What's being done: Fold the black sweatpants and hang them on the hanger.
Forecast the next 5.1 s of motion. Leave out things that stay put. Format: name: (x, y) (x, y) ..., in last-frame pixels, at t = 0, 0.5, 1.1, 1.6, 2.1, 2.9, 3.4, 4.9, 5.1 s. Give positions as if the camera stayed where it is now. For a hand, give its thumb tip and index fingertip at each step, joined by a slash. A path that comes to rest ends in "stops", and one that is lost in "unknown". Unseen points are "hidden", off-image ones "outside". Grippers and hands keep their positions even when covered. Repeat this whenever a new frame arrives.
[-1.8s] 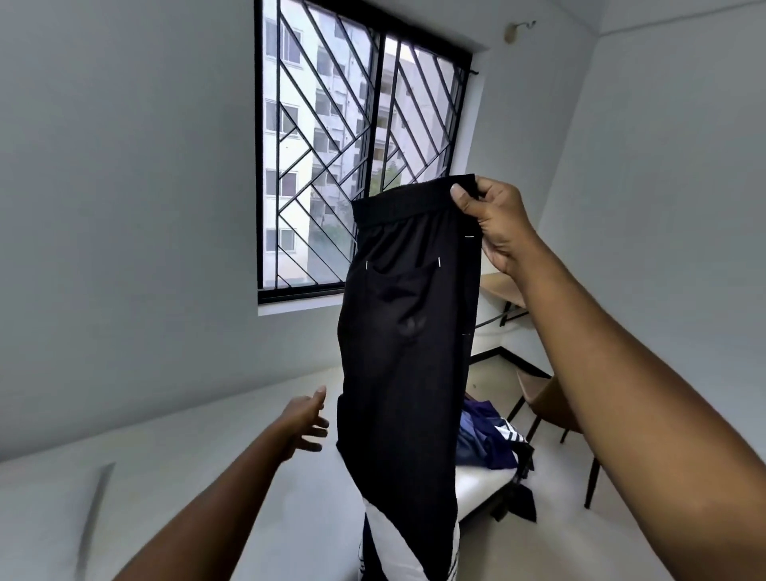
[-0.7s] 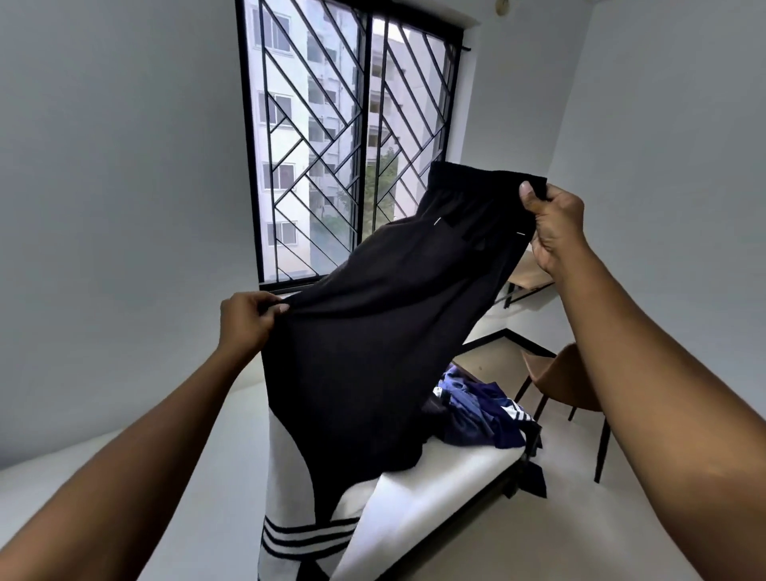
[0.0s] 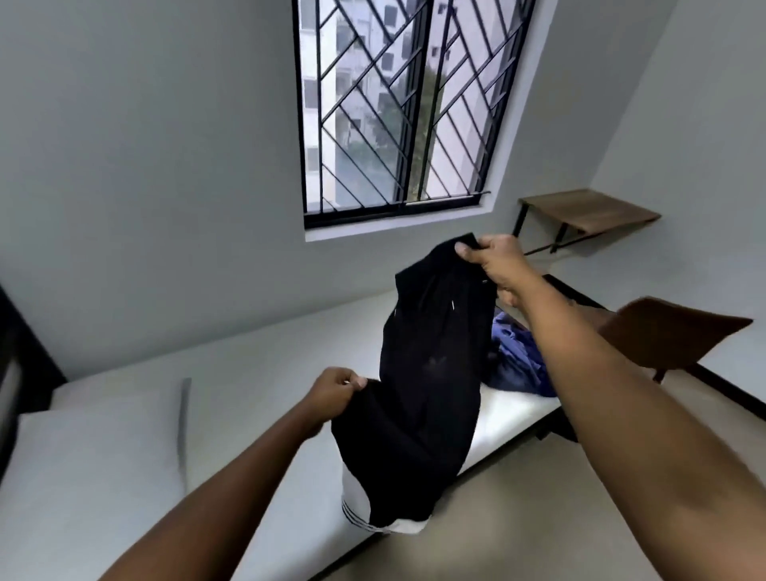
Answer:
black sweatpants with white panels: (421, 395) (366, 419) (340, 380) (341, 372) (340, 361) (335, 394) (337, 390) (329, 375) (332, 367)
left hand: (361, 381)/(359, 398) (325, 391)/(325, 402) (311, 345)/(312, 347) (305, 360)/(302, 370) (336, 436)/(334, 439) (323, 512)/(312, 518) (319, 532)/(319, 534) (328, 462)/(326, 450) (331, 407)/(333, 411)
right hand: (454, 251)/(457, 253) (395, 329)/(403, 336) (368, 314)/(370, 317) (374, 345)/(377, 352) (353, 445)/(357, 447) (357, 505)/(364, 505) (355, 526)/(354, 527) (341, 435)/(349, 443) (343, 382)/(353, 385)

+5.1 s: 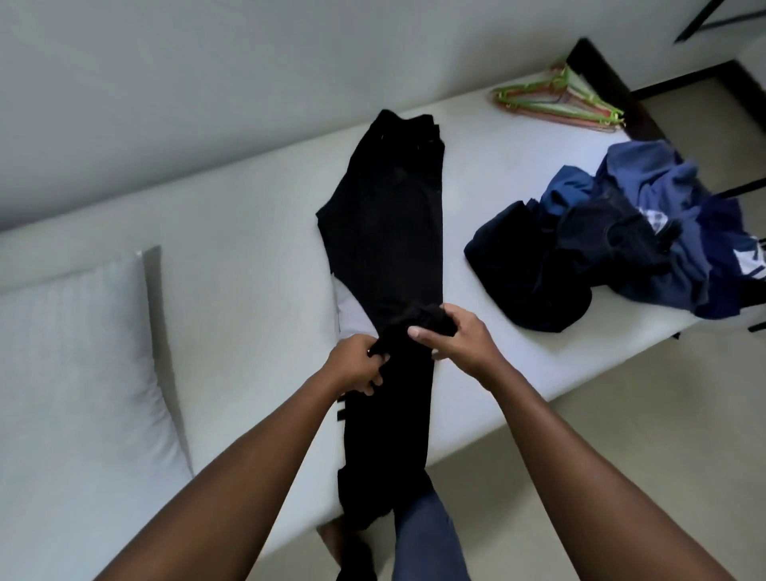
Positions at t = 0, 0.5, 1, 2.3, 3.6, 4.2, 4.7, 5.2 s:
black sweatpants with white panels: (389, 294) (390, 298) (387, 278) (386, 291) (373, 245) stops
left hand: (384, 354)/(387, 359) (397, 219)/(389, 208) (349, 233)/(331, 220) (350, 421)/(348, 425) (756, 302)/(745, 279) (686, 162)/(669, 155) (613, 189)/(586, 175) (606, 196)/(580, 182)
right hand: (411, 335)/(428, 331) (409, 231)/(416, 236) (415, 210)/(434, 207) (430, 423)/(429, 407) outside (722, 182)/(712, 182) (637, 111)/(621, 112) (628, 111)/(621, 110)

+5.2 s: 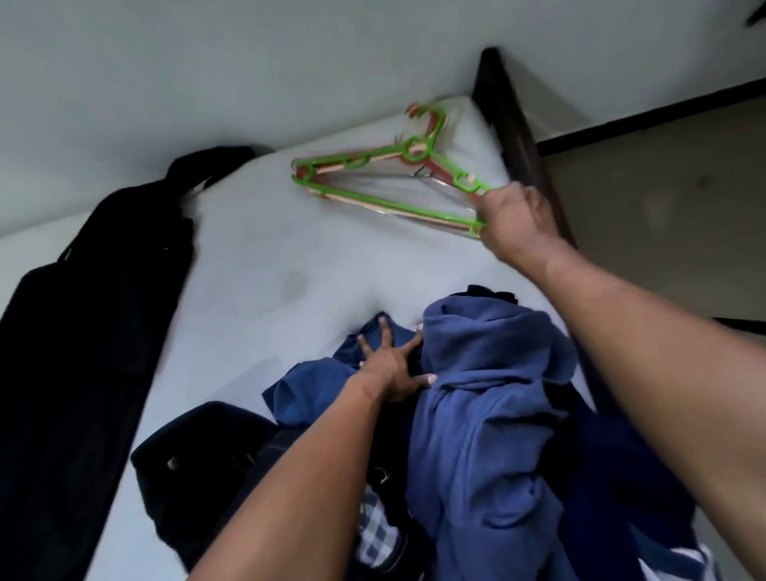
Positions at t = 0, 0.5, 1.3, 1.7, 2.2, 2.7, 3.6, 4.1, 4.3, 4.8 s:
black sweatpants with white panels: (78, 383) (78, 383) (78, 383) (78, 383) (115, 455) (98, 470) (68, 487) (5, 511) outside outside
green plastic hanger: (401, 174) (298, 266) outside outside outside outside outside outside outside outside
left hand: (437, 377)/(421, 327) (252, 457)/(249, 411) outside outside outside outside outside outside outside outside
right hand: (496, 225)/(491, 218) (443, 418)/(448, 427) outside outside outside outside outside outside outside outside

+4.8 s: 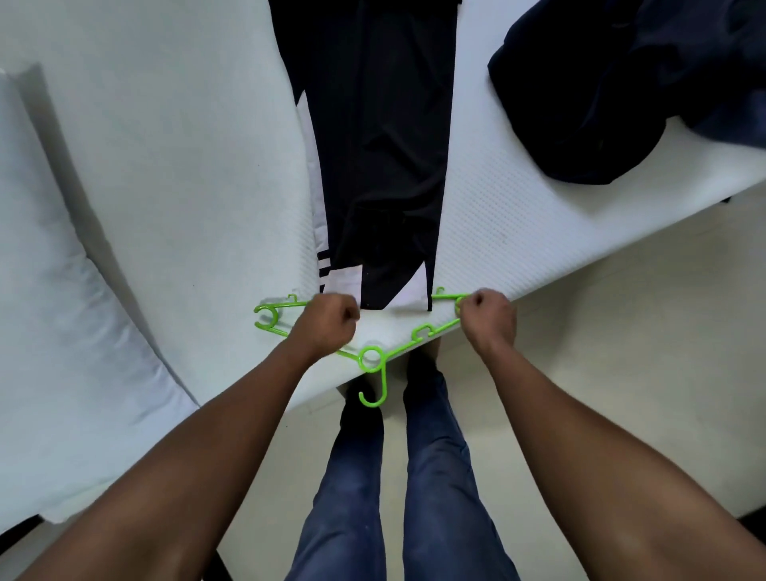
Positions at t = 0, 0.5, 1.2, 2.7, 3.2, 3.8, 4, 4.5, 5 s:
black sweatpants with white panels: (377, 132) (376, 95) (379, 17) (382, 12) outside outside outside outside outside
left hand: (343, 322)/(355, 321) (364, 222)/(356, 225) (345, 10)/(341, 10) (339, 3)/(335, 7) (375, 65)/(376, 32) outside/(346, 6) outside outside (331, 10)/(332, 21)
right hand: (471, 300)/(466, 312) (398, 231)/(412, 225) outside/(416, 9) outside/(442, 5) outside outside outside outside (444, 5)/(456, 17)

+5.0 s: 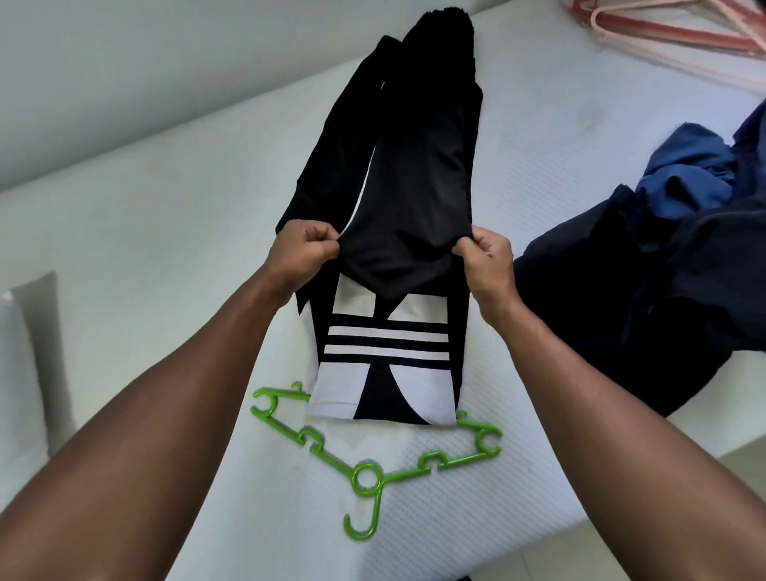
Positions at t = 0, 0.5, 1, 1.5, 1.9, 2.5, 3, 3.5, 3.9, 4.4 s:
black sweatpants with white panels: (395, 222) (392, 235) (384, 246) (383, 265) (385, 284) (379, 289) (381, 302) (378, 300) (375, 305) (377, 306)
left hand: (334, 255)/(335, 263) (353, 319)/(358, 310) (342, 360)/(331, 365) (349, 419)/(340, 412) (340, 444)/(332, 449) (312, 449)/(322, 428) (343, 460)/(342, 475) (325, 500)/(333, 485) (339, 478)/(318, 467) (343, 524)/(324, 539)
right hand: (454, 249)/(467, 263) (434, 302)/(465, 318) (435, 354)/(445, 363) (423, 415)/(435, 418) (415, 410)/(434, 421) (423, 368)/(427, 372) (373, 450)/(386, 421) (365, 464)/(352, 453) (372, 510)/(360, 470) (427, 495)/(426, 505)

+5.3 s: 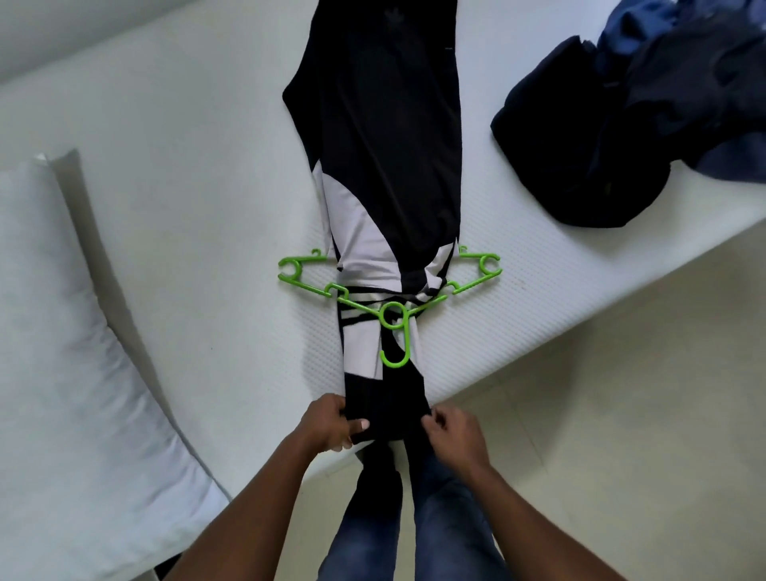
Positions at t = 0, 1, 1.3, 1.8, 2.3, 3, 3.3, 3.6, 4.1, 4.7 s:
left hand: (363, 426)/(357, 423) (360, 393)/(356, 391) (348, 305)/(346, 317) (336, 270)/(340, 275) (328, 291)/(326, 283) (419, 316)/(399, 315) (412, 323)/(402, 318) (411, 316)/(400, 315) (404, 315)/(394, 313) (377, 305)/(376, 310)
right hand: (427, 422)/(441, 438) (457, 341)/(460, 354) (463, 279)/(461, 288) (466, 260)/(464, 273) (472, 293)/(463, 285) (475, 296)/(472, 304) (451, 310)/(454, 314) (453, 307)/(455, 317) (478, 302)/(476, 309) (474, 303)/(475, 309)

